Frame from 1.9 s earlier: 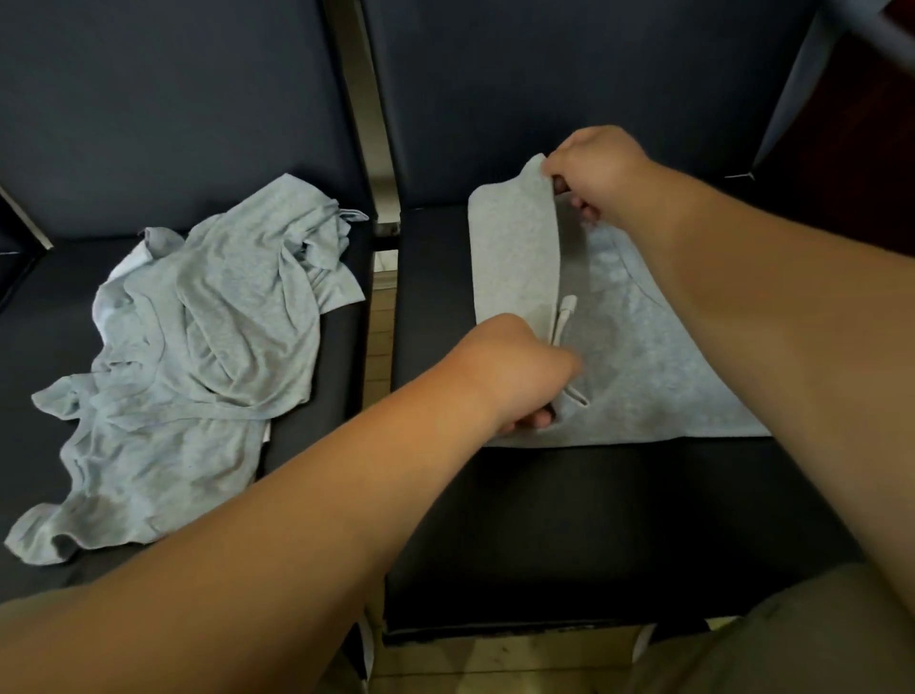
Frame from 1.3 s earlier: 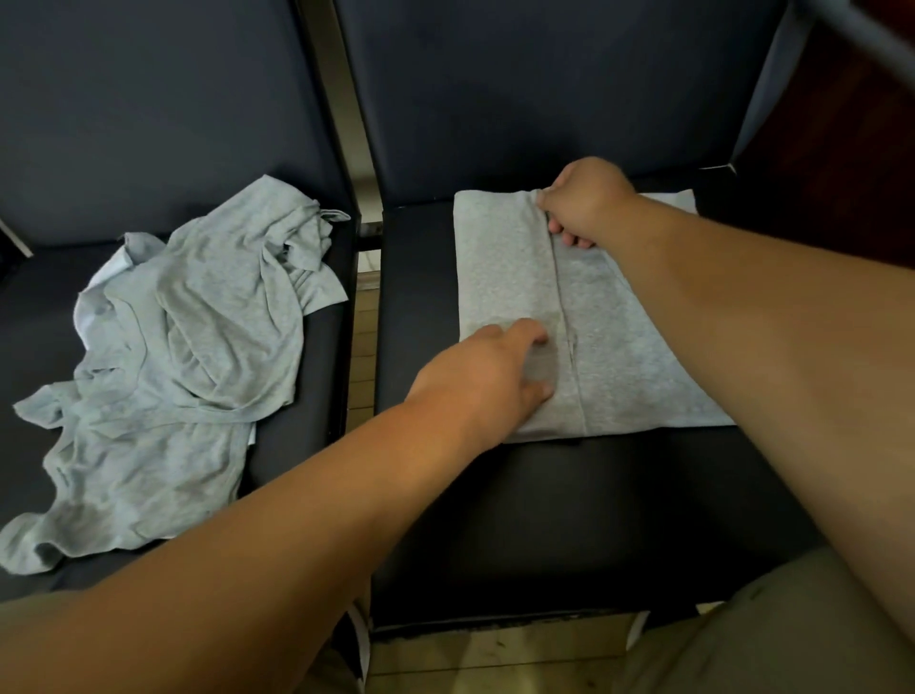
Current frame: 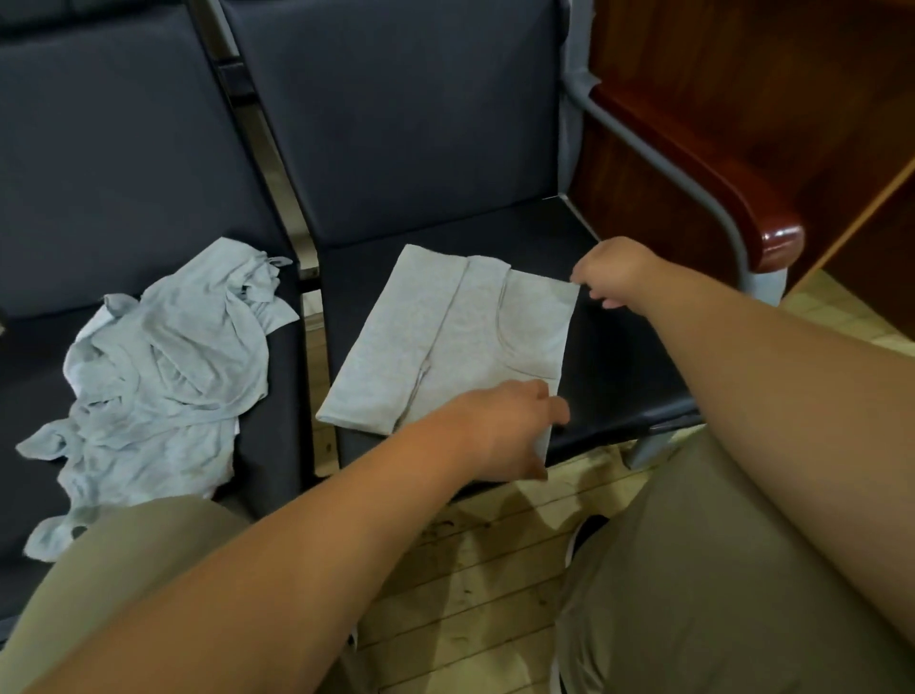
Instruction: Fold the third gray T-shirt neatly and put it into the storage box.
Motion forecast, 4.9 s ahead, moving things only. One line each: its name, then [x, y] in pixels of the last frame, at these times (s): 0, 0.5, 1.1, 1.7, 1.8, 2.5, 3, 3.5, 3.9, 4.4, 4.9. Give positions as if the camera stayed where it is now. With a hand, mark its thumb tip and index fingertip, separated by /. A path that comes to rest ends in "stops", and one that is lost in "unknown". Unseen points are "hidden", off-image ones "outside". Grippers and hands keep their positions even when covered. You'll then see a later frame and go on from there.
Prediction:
gray sleeveless T-shirt: [460, 351] [452, 349] [448, 334] [420, 348] [419, 347] [415, 342] [436, 353] [434, 317] [431, 316] [430, 319] [431, 335]
left hand: [543, 473]/[566, 415] [545, 444]/[566, 416] [479, 394]/[498, 397] [339, 392]/[353, 387] [334, 396]/[348, 390] [361, 402]/[337, 402] [420, 419]/[399, 441] [382, 296]/[370, 310] [372, 288]/[383, 289] [369, 309]/[367, 317] [404, 316]/[400, 333]
right hand: [576, 279]/[580, 275] [567, 298]/[566, 285] [521, 247]/[523, 252] [431, 247]/[430, 249] [425, 251]/[424, 251] [431, 330]/[446, 349] [469, 409]/[477, 413] [467, 282]/[458, 290] [467, 264]/[442, 277] [459, 282]/[472, 291] [440, 306]/[452, 329]

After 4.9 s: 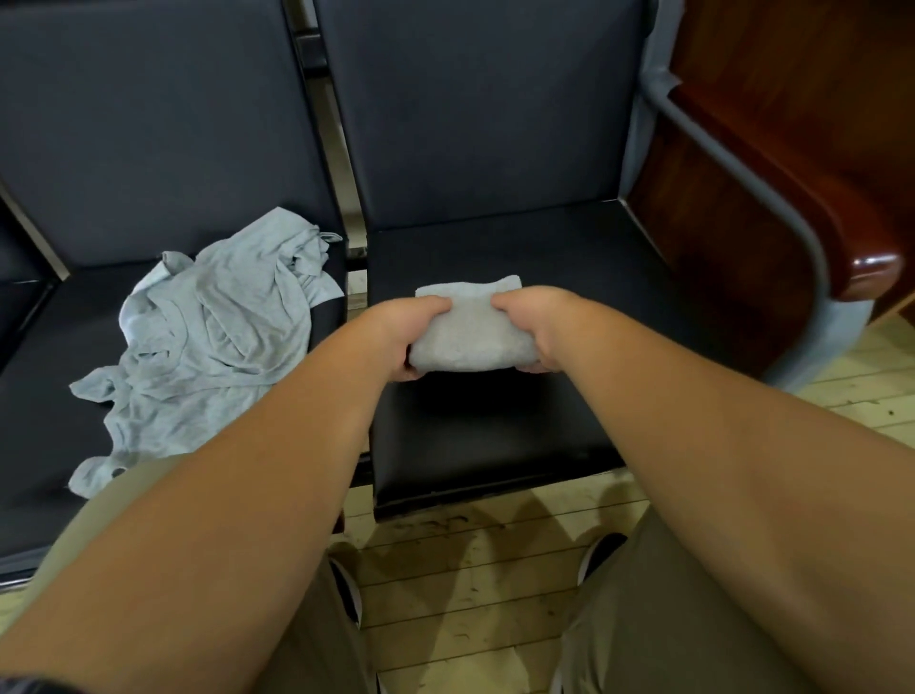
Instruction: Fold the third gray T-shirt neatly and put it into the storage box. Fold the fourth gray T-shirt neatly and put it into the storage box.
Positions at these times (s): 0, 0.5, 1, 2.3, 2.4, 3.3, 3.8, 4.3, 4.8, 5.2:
gray sleeveless T-shirt: [472, 328] [581, 283] outside [899, 680] [899, 680] [899, 680] hidden hidden hidden hidden
left hand: [451, 304]/[443, 322] [575, 284]/[555, 275] outside outside outside outside/[911, 386] [434, 278]/[439, 286] [228, 344]/[237, 352] [294, 359]/[290, 340] [234, 251]/[244, 258]
right hand: [489, 299]/[498, 324] [637, 277]/[638, 289] outside outside outside outside/[895, 393] [485, 260]/[471, 265] [339, 311]/[331, 318] [330, 325]/[326, 327] [309, 319]/[300, 252]

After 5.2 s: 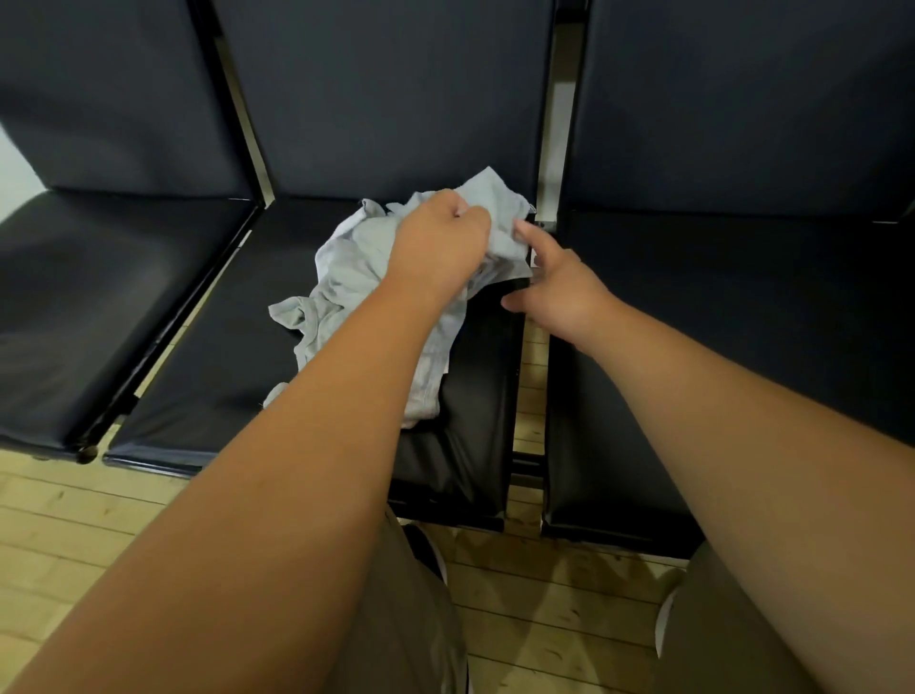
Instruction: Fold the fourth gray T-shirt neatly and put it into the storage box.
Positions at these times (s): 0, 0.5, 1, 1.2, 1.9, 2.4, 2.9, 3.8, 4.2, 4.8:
gray sleeveless T-shirt: [429, 258] [456, 251] [485, 275] [499, 256] [731, 300] [742, 293] [708, 354] [675, 345] [695, 349] [860, 253]
left hand: [467, 216]/[475, 226] [406, 238]/[416, 241] [395, 152]/[413, 180] [417, 139]/[461, 149] [766, 238]/[767, 269] [746, 271]/[747, 290] [806, 321]/[832, 305] [581, 285]/[601, 285] [652, 249]/[624, 291] outside
right hand: [507, 301]/[513, 225] [549, 230]/[565, 246] [501, 319]/[516, 326] [555, 301]/[560, 316] outside/[872, 186] outside [802, 353]/[743, 293] [784, 322]/[816, 330] [840, 388]/outside unknown

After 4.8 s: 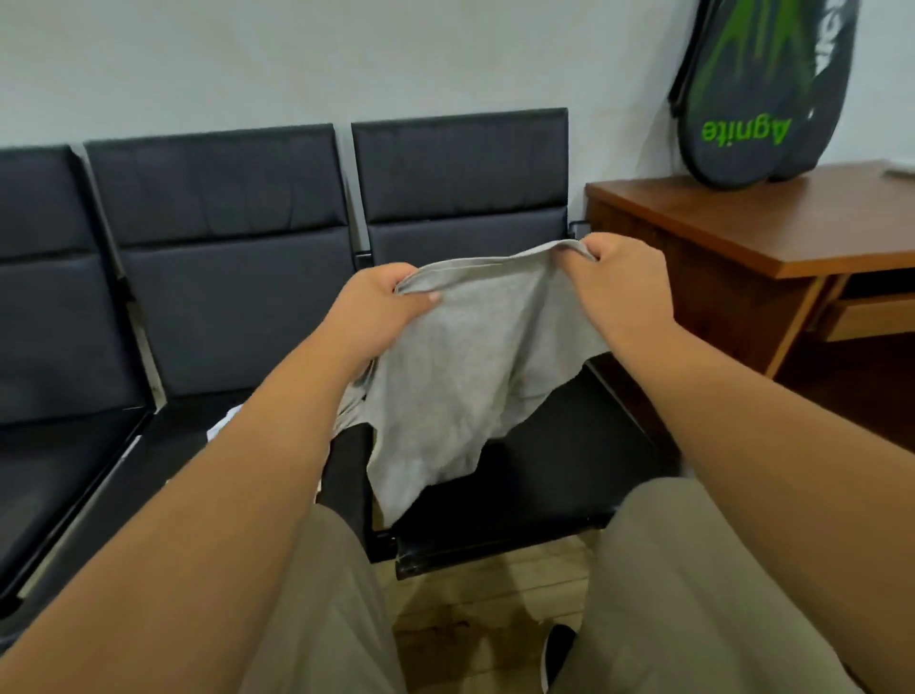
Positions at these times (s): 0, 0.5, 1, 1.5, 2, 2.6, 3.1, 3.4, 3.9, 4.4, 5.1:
gray sleeveless T-shirt: [472, 358] [479, 247] [528, 349] [506, 394] [502, 427] [510, 471] [515, 480] [513, 472] [512, 471] [510, 467] [508, 447]
left hand: [439, 294]/[435, 300] [388, 12]/[404, 29] [313, 97]/[316, 126] [336, 263]/[354, 269] [363, 302]/[369, 314] [402, 370]/[400, 378] [414, 383]/[404, 367] [472, 396]/[458, 382] [473, 407]/[459, 388] [470, 395]/[456, 377] [508, 443]/[503, 422]
right hand: [566, 243]/[585, 284] outside/[713, 39] [747, 26]/[713, 33] [661, 234]/[672, 230] [635, 276]/[640, 272] [572, 340]/[575, 340] [559, 353]/[570, 336] [540, 387]/[550, 374] [524, 395]/[541, 376] [518, 384]/[536, 365] [602, 412]/[609, 412]

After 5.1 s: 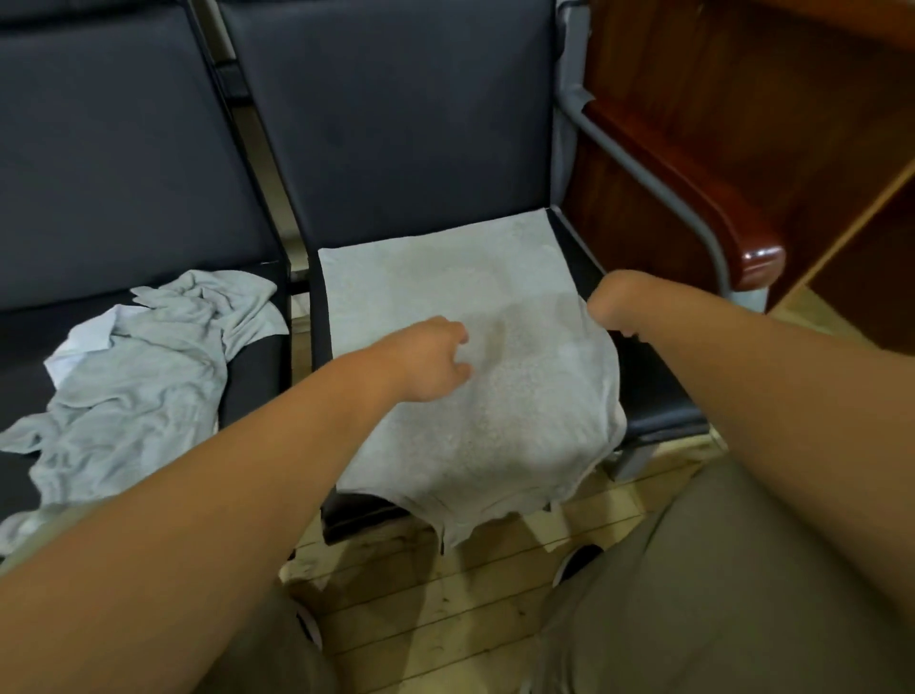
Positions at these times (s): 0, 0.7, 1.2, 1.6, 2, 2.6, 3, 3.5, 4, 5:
gray sleeveless T-shirt: [472, 365] [467, 369] [470, 362] [470, 364] [475, 381] [464, 381] [473, 382] [471, 370] [483, 394] [499, 351]
left hand: [471, 364]/[464, 331] [517, 427]/[512, 400] [514, 416]/[509, 399] [513, 422]/[509, 404] [371, 434]/[360, 442] [369, 486]/[336, 505] [466, 578]/[412, 578] [482, 540]/[463, 514] [498, 582]/[489, 578] [432, 304]/[446, 302]
right hand: [599, 311]/[607, 308] [593, 362]/[592, 356] [588, 385]/[605, 374] [643, 399]/[655, 395] [606, 367]/[609, 382] [530, 406]/[547, 411] [579, 486]/[575, 503] [556, 514]/[574, 475] [584, 552]/[599, 525] [588, 276]/[600, 276]

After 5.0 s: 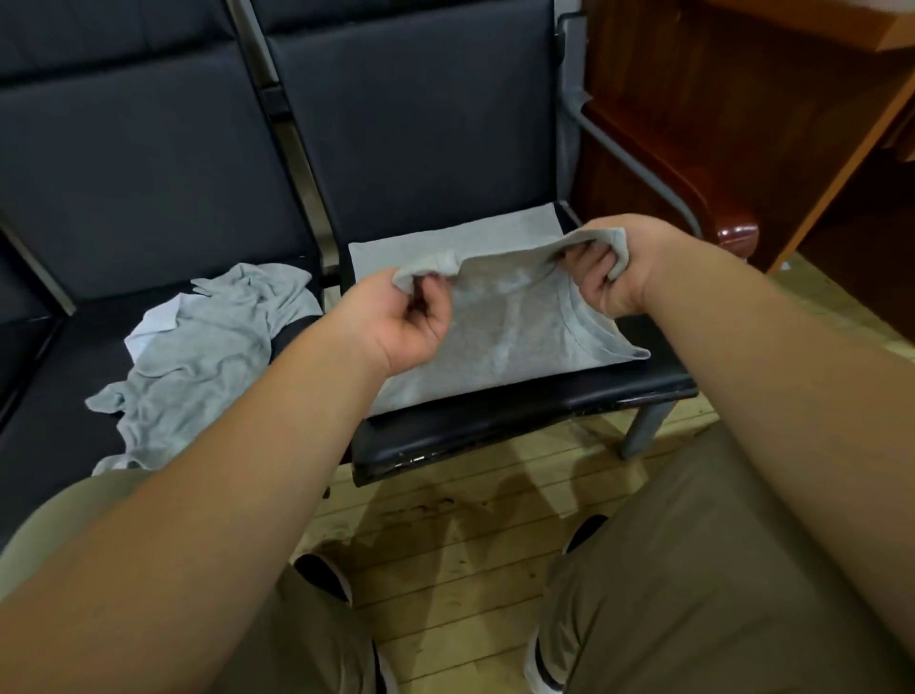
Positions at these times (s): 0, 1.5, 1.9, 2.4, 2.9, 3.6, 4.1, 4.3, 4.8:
gray sleeveless T-shirt: [493, 308] [465, 285] [470, 286] [471, 282] [471, 282] [474, 280] [474, 280] [476, 281] [448, 297]
left hand: [437, 269]/[448, 266] [521, 308]/[526, 308] [522, 310]/[527, 303] [523, 311]/[527, 303] [541, 320]/[530, 297] [541, 325]/[531, 299] [532, 323]/[517, 303] [446, 300]/[442, 295] [367, 329]/[360, 353]
right hand: [569, 246]/[577, 244] [552, 255]/[550, 260] [564, 298]/[573, 285] [572, 294]/[586, 288] [596, 308]/[598, 294] [598, 313]/[606, 307] [596, 295]/[609, 291] [579, 280]/[588, 277] [435, 279]/[437, 285]

